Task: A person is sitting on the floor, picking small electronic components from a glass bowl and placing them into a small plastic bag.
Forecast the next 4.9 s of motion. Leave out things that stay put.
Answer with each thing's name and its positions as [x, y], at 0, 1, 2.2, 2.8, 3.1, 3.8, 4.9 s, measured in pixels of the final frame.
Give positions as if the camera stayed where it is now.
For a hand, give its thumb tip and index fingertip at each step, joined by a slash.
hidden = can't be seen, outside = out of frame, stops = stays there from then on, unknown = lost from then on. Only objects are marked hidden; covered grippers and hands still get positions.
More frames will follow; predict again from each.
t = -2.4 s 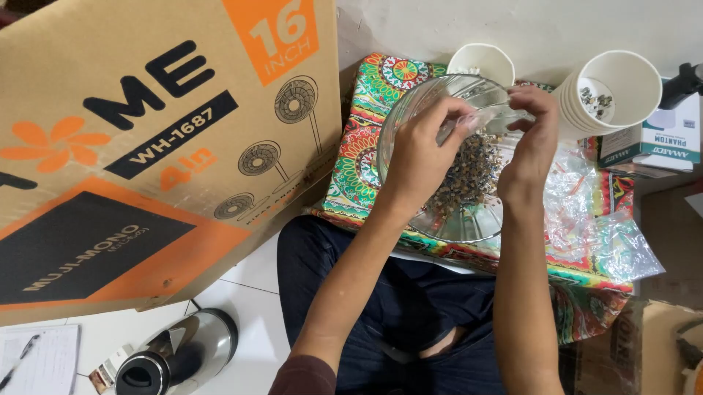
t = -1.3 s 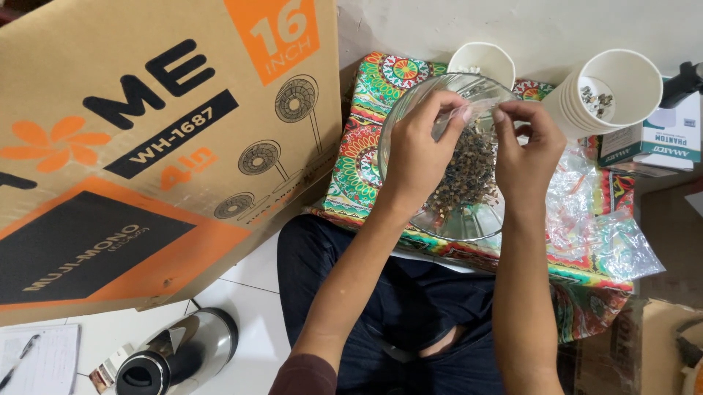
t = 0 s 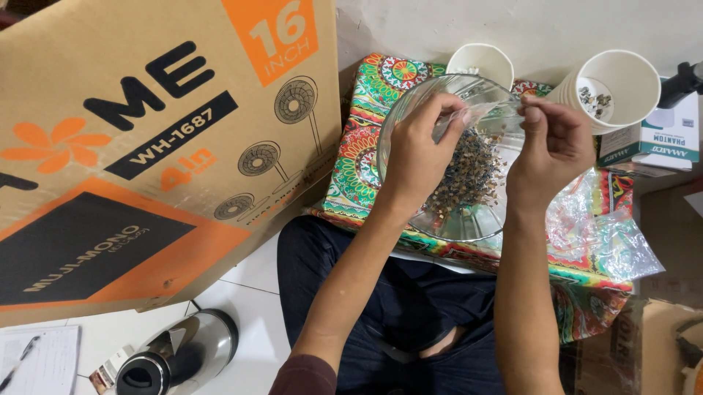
right hand: [532, 108]/[543, 106] [551, 111]/[549, 118] [544, 120]/[505, 84] [473, 145]/[470, 132] [477, 125]/[479, 122] [505, 106]/[504, 85] [536, 110]/[551, 107]

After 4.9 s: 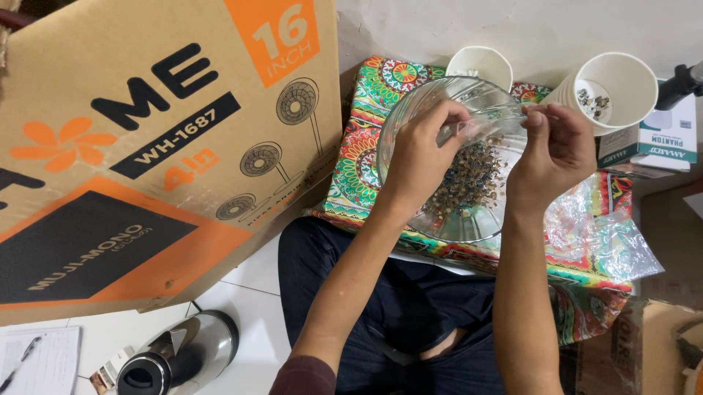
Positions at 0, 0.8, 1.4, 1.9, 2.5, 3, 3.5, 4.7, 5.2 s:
small clear plastic zip bag: [481, 124] [479, 122] [477, 122] [476, 122] [470, 111] stops
left hand: [470, 134]/[468, 119] [476, 127]/[468, 114] [473, 128]/[469, 111] [477, 129]/[472, 113] [456, 116]/[464, 104] [460, 113]/[465, 102] [461, 118]/[461, 102] [460, 114]/[463, 105] [459, 113]/[460, 107]
right hand: [536, 112]/[551, 109] [534, 121]/[517, 79] [532, 119]/[493, 112] [534, 127]/[491, 117] [462, 148]/[467, 130] [480, 124]/[485, 119] [504, 114]/[514, 110] [476, 133]/[476, 131] [485, 129]/[484, 125]

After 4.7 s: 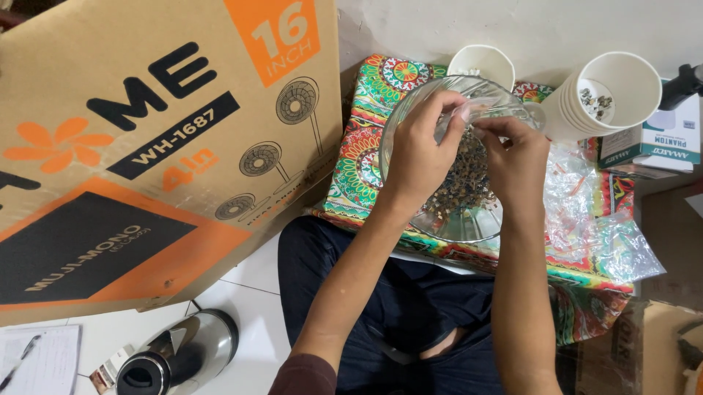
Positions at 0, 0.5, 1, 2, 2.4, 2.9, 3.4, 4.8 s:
small clear plastic zip bag: [472, 111] [471, 111] [475, 114] [473, 113] [472, 111] [474, 114] [477, 114] [485, 128]
left hand: [463, 112]/[465, 103] [461, 111]/[463, 105] [461, 117]/[457, 108] [465, 113]/[464, 106] [465, 110]/[464, 104] [464, 116]/[460, 108] [463, 116]/[460, 107] [472, 133]/[470, 119]
right hand: [478, 131]/[478, 129] [487, 127]/[486, 123] [531, 110]/[541, 108] [471, 132]/[476, 128] [517, 102]/[522, 99] [560, 110]/[569, 108] [518, 124]/[526, 105] [552, 114]/[560, 116]

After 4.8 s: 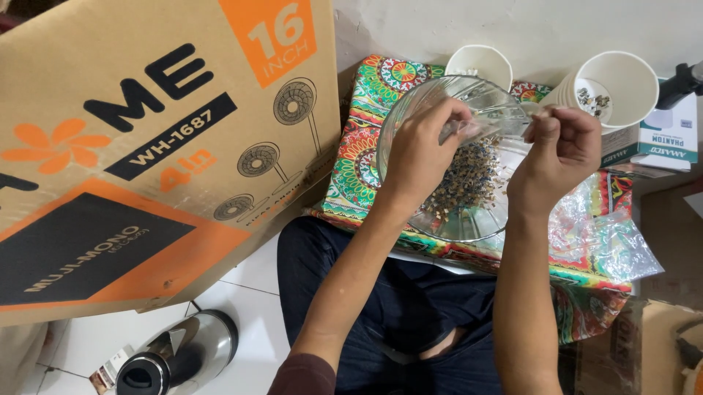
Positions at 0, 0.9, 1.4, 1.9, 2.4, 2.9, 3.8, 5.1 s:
small clear plastic zip bag: [481, 127] [480, 126] [480, 126] [480, 124] [476, 124] [467, 119] [472, 117] [481, 125]
right hand: [548, 113]/[556, 115] [545, 118]/[554, 118] [542, 116]/[545, 113] [513, 116]/[501, 116] [529, 124]/[486, 115] [470, 158]/[472, 132] [500, 113]/[510, 108] [510, 117]/[513, 111]

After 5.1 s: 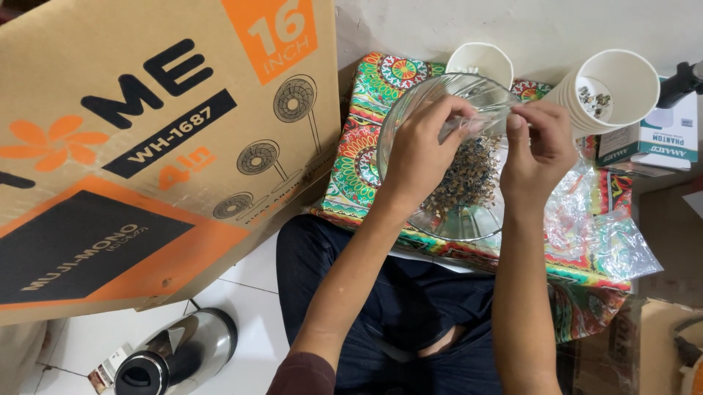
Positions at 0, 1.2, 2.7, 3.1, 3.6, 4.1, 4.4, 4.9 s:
left hand: [474, 129]/[469, 115] [466, 121]/[468, 111] [465, 123]/[462, 111] [475, 137]/[469, 126] [479, 134]/[469, 120] [478, 136]/[472, 121] [478, 133]/[474, 120] [472, 110]/[471, 104]
right hand: [510, 114]/[513, 109] [520, 117]/[510, 102] [545, 110]/[539, 103] [542, 118]/[540, 111] [513, 118]/[510, 111] [508, 118]/[515, 115] [531, 121]/[498, 117] [501, 113]/[512, 96]

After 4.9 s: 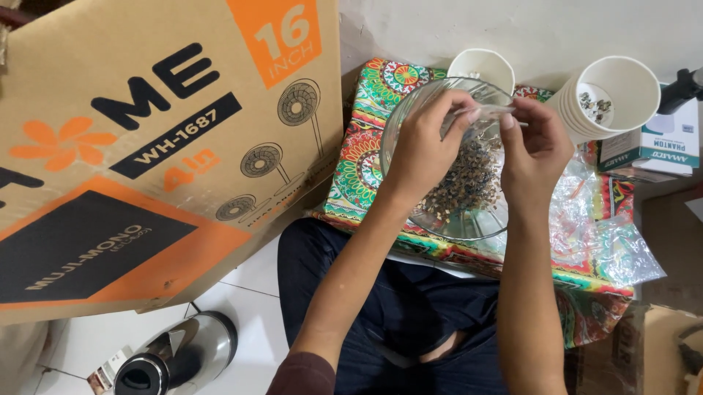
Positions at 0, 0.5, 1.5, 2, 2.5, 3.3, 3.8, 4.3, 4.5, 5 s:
small clear plastic zip bag: [488, 117] [486, 126] [488, 133] [484, 137] [485, 137] [486, 132] [483, 131] [489, 126] [489, 128] [483, 130]
left hand: [474, 113]/[473, 108] [471, 119]/[477, 99] [483, 129]/[482, 113] [480, 127]/[481, 114] [486, 125]/[484, 111] [482, 115]/[477, 106] [480, 113]/[477, 99] [480, 118]/[476, 95] [484, 120]/[482, 98] [483, 115]/[483, 91]
right hand: [502, 116]/[514, 100] [514, 115]/[531, 107] [544, 137]/[505, 126] [517, 132]/[488, 143] [543, 130]/[504, 135] [484, 133]/[482, 141] [503, 119]/[528, 103] [508, 113]/[543, 98] [505, 115]/[530, 103] [491, 120]/[519, 105]

